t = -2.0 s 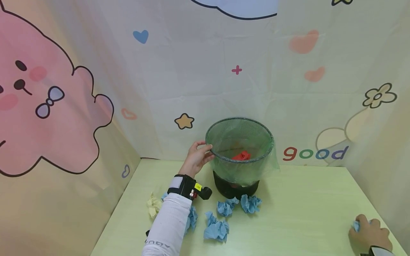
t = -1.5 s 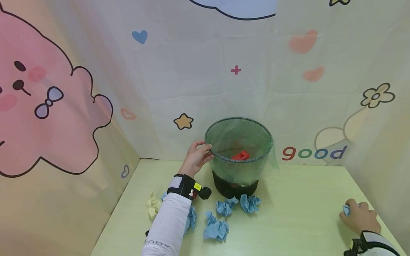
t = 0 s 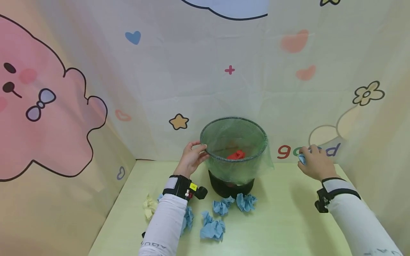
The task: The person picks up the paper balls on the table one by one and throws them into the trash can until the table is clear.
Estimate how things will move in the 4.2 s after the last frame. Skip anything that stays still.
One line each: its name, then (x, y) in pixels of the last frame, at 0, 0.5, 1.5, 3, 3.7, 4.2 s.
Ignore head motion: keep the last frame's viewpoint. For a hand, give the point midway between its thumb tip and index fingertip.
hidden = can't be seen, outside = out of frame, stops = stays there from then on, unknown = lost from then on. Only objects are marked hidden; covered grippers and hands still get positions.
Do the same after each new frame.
crumpled blue paper ball: (302, 159) (287, 141) (262, 129) (244, 129) (246, 156) (246, 156)
right hand: (297, 155) (283, 139) (258, 128) (239, 130) (239, 132) (240, 141)

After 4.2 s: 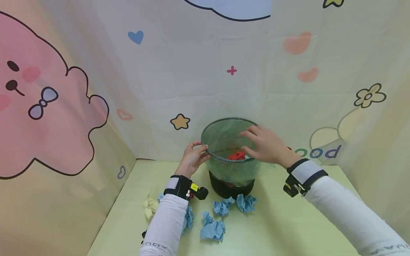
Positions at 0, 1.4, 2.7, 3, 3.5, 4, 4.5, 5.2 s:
crumpled blue paper ball: (246, 203) (246, 203) (243, 205) (243, 207) (247, 209) (249, 213) (250, 213) (246, 215)
right hand: (242, 142) (236, 188) (238, 198) (239, 201) (243, 205) (247, 206) (247, 206) (242, 208)

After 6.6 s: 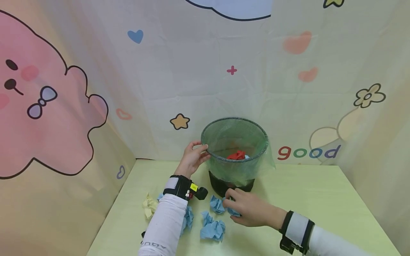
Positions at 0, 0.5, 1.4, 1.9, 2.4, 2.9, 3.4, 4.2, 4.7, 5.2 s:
crumpled blue paper ball: (234, 210) (230, 198) (229, 166) (231, 152) (233, 140) (234, 130) (239, 128) (239, 130) (220, 154) (220, 154)
right hand: (229, 207) (225, 194) (224, 164) (226, 152) (229, 139) (230, 131) (235, 128) (235, 129) (238, 130) (248, 131)

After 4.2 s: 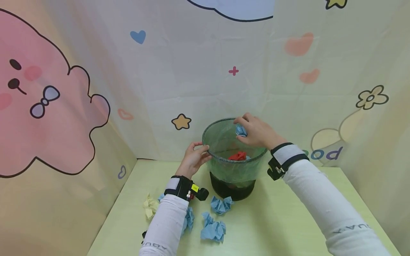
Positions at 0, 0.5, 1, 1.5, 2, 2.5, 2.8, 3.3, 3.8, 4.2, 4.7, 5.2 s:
crumpled blue paper ball: (241, 131) (222, 155) stops
left hand: (209, 143) (209, 143) (209, 144) (209, 144) (209, 144) (209, 144) (209, 144) (209, 144) (207, 146) (202, 154) (212, 169) (222, 195)
right hand: (236, 130) (240, 131) (249, 131) (259, 131) (265, 134) (265, 137) stops

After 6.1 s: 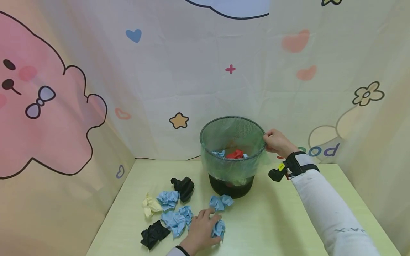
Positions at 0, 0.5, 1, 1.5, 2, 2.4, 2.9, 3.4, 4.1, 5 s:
crumpled blue paper ball: (217, 229) (218, 231) (218, 234) (218, 230) (223, 221) (227, 216) (230, 205) (235, 195) (234, 171) (237, 144)
left hand: (223, 220) (223, 226) (222, 228) (222, 224) (226, 215) (231, 209) (234, 200) (238, 189) (237, 169) (240, 144)

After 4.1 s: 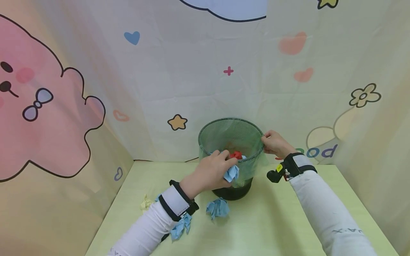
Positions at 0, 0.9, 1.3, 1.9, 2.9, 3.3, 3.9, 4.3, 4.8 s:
crumpled blue paper ball: (232, 173) (235, 145) (235, 141) (234, 137) (232, 140) (233, 142) hidden hidden hidden
left hand: (235, 171) (239, 146) (238, 141) (237, 137) (235, 140) (235, 142) (234, 142) (233, 144) (239, 156)

